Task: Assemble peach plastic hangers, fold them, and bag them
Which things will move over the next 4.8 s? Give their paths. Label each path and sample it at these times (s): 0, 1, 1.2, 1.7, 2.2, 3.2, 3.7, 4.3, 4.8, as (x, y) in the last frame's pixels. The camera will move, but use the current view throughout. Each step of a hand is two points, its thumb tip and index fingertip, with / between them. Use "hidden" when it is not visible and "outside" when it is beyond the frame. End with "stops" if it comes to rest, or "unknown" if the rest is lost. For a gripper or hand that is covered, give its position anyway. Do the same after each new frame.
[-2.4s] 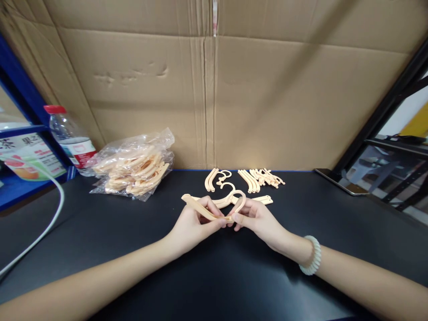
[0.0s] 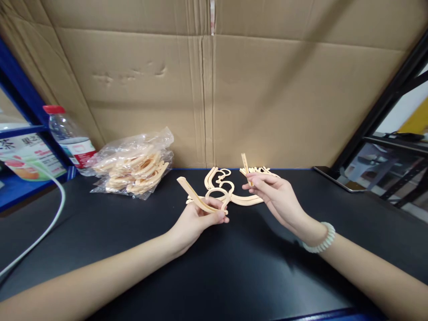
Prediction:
peach hanger with hook: (207, 208) (208, 209) (210, 209) (212, 215) (210, 211) (212, 213) stops
peach curved hanger arm: (247, 171) (232, 205) (234, 207) (230, 194) (253, 198) (241, 193) (235, 193) (236, 197) (233, 201)
left hand: (230, 214)/(223, 210) (230, 215)/(227, 214) (232, 217)/(229, 213) (235, 224)/(234, 223) (232, 219)/(229, 218) (232, 222)/(227, 220) (231, 225)/(227, 220) (233, 226)/(227, 222) (235, 224)/(226, 221)
right hand: (253, 179)/(250, 180) (234, 211)/(230, 202) (232, 211)/(227, 209) (230, 221)/(230, 204) (232, 216)/(230, 210) (234, 209)/(225, 205) (234, 211)/(227, 207) (230, 216)/(228, 213) (230, 218)/(231, 217)

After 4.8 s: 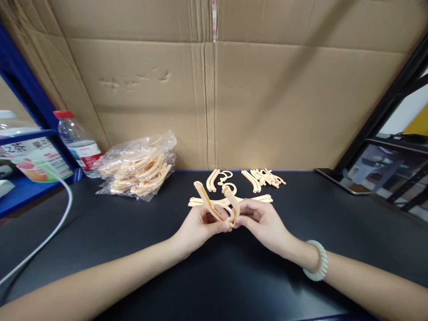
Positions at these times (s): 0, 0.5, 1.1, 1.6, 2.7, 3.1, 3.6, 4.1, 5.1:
peach hanger with hook: (215, 212) (214, 210) (211, 208) (214, 200) (217, 209) (217, 206) stops
peach curved hanger arm: (234, 202) (232, 192) (247, 193) (256, 202) (250, 207) (251, 204) stops
left hand: (236, 226)/(228, 223) (236, 220)/(229, 218) (230, 214)/(224, 212) (204, 195)/(202, 190) (200, 205)/(201, 210) (201, 204)/(201, 208) (198, 202)/(204, 203) stops
right hand: (232, 220)/(232, 219) (230, 215)/(231, 209) (233, 211)/(238, 207) (264, 205)/(267, 200) (262, 203)/(264, 204) (263, 200)/(263, 202) (263, 200)/(260, 201) (263, 201)/(258, 201) (268, 191)/(268, 191)

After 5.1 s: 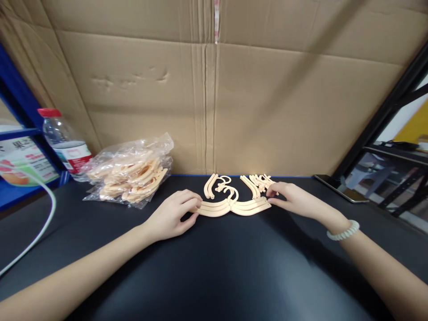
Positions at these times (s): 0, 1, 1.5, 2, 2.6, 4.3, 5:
peach curved hanger arm: (207, 186) (207, 186) (207, 186) (207, 186) (207, 186) (200, 186) (203, 172)
peach hanger hook: (226, 178) (226, 178) (226, 178) (226, 178) (226, 178) (228, 169) (255, 180)
left hand: (196, 212)/(200, 213) (195, 213)/(200, 213) (197, 212)/(200, 214) (195, 210)/(198, 212) (194, 196)/(197, 193) (210, 182)/(210, 177) (205, 174)/(208, 168)
right hand: (270, 199)/(269, 200) (270, 202)/(268, 206) (272, 202)/(269, 205) (273, 202)/(271, 206) (264, 187)/(261, 191) (228, 169)/(228, 171) (261, 174)/(258, 178)

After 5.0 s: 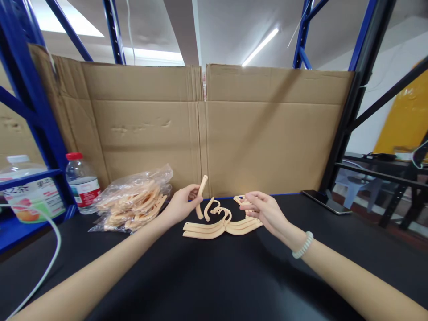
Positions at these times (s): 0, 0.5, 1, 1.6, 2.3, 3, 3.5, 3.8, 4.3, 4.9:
peach curved hanger arm: (199, 196) (205, 236) (202, 238) (199, 244) (200, 247) (202, 250) (204, 234) (206, 231) stops
peach hanger hook: (241, 200) (232, 230) (232, 224) (232, 232) (229, 232) (229, 230) (231, 231) (225, 225) (220, 220) (219, 220)
left hand: (202, 198)/(204, 192) (217, 237)/(210, 235) (220, 248)/(209, 243) (219, 248)/(213, 247) (221, 249)/(215, 252) (221, 251)/(219, 255) (222, 248)/(212, 240) (228, 251)/(219, 243) (227, 247)/(217, 242) (227, 246)/(216, 242)
right hand: (245, 194)/(245, 199) (228, 241)/(229, 227) (232, 237)/(231, 212) (228, 245)/(228, 245) (225, 242)/(231, 245) (223, 241)/(231, 245) (221, 243)/(229, 246) (221, 242)/(229, 247) (251, 211)/(245, 214) (245, 211)/(240, 214)

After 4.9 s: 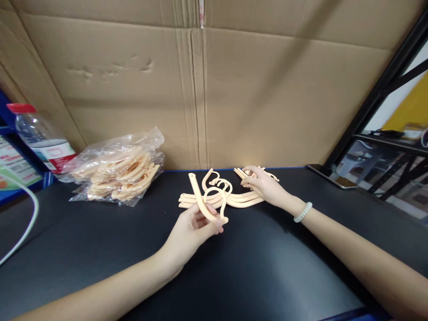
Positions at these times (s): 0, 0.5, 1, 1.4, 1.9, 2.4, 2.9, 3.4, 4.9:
peach curved hanger arm: (201, 203) (199, 204) (199, 203) (197, 206) (196, 209) (197, 213) (199, 211) (199, 208) (203, 209)
peach hanger hook: (219, 193) (218, 193) (232, 197) (225, 201) (222, 209) (215, 216) (216, 215) (220, 206) (228, 185)
peach curved hanger arm: (243, 177) (237, 191) (236, 189) (240, 188) (242, 198) (238, 201) (242, 208) (238, 210) (248, 210)
left hand: (227, 221)/(214, 215) (226, 222)/(213, 216) (224, 223)/(221, 222) (226, 226)/(222, 219) (225, 228)/(220, 223) (227, 232)/(223, 232) (227, 233)/(223, 231) (225, 228)/(217, 226) (192, 209)/(191, 206)
right hand: (246, 183)/(241, 186) (249, 185)/(244, 184) (241, 201)/(239, 198) (233, 214)/(230, 205) (229, 218)/(225, 218) (228, 222)/(225, 225) (223, 232)/(222, 229) (221, 235)/(218, 231) (266, 210)/(267, 207)

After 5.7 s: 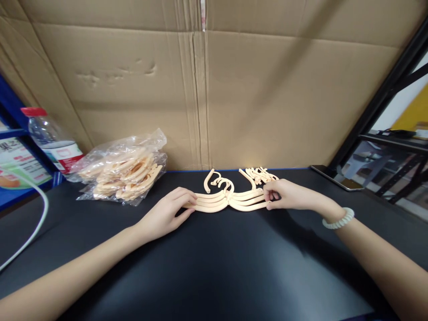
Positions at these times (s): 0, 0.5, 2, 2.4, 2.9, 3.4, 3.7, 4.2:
left hand: (193, 209)/(196, 208) (192, 208)/(195, 209) (191, 205)/(199, 203) (191, 204)/(199, 204) (190, 205)/(197, 206) (189, 203)/(195, 204) (190, 194)/(195, 193) (206, 174)/(202, 169)
right hand: (268, 206)/(270, 205) (269, 203)/(268, 196) (260, 201)/(253, 196) (261, 202)/(252, 194) (259, 198)/(253, 195) (265, 185)/(259, 187) (253, 179)/(250, 184) (210, 171)/(213, 169)

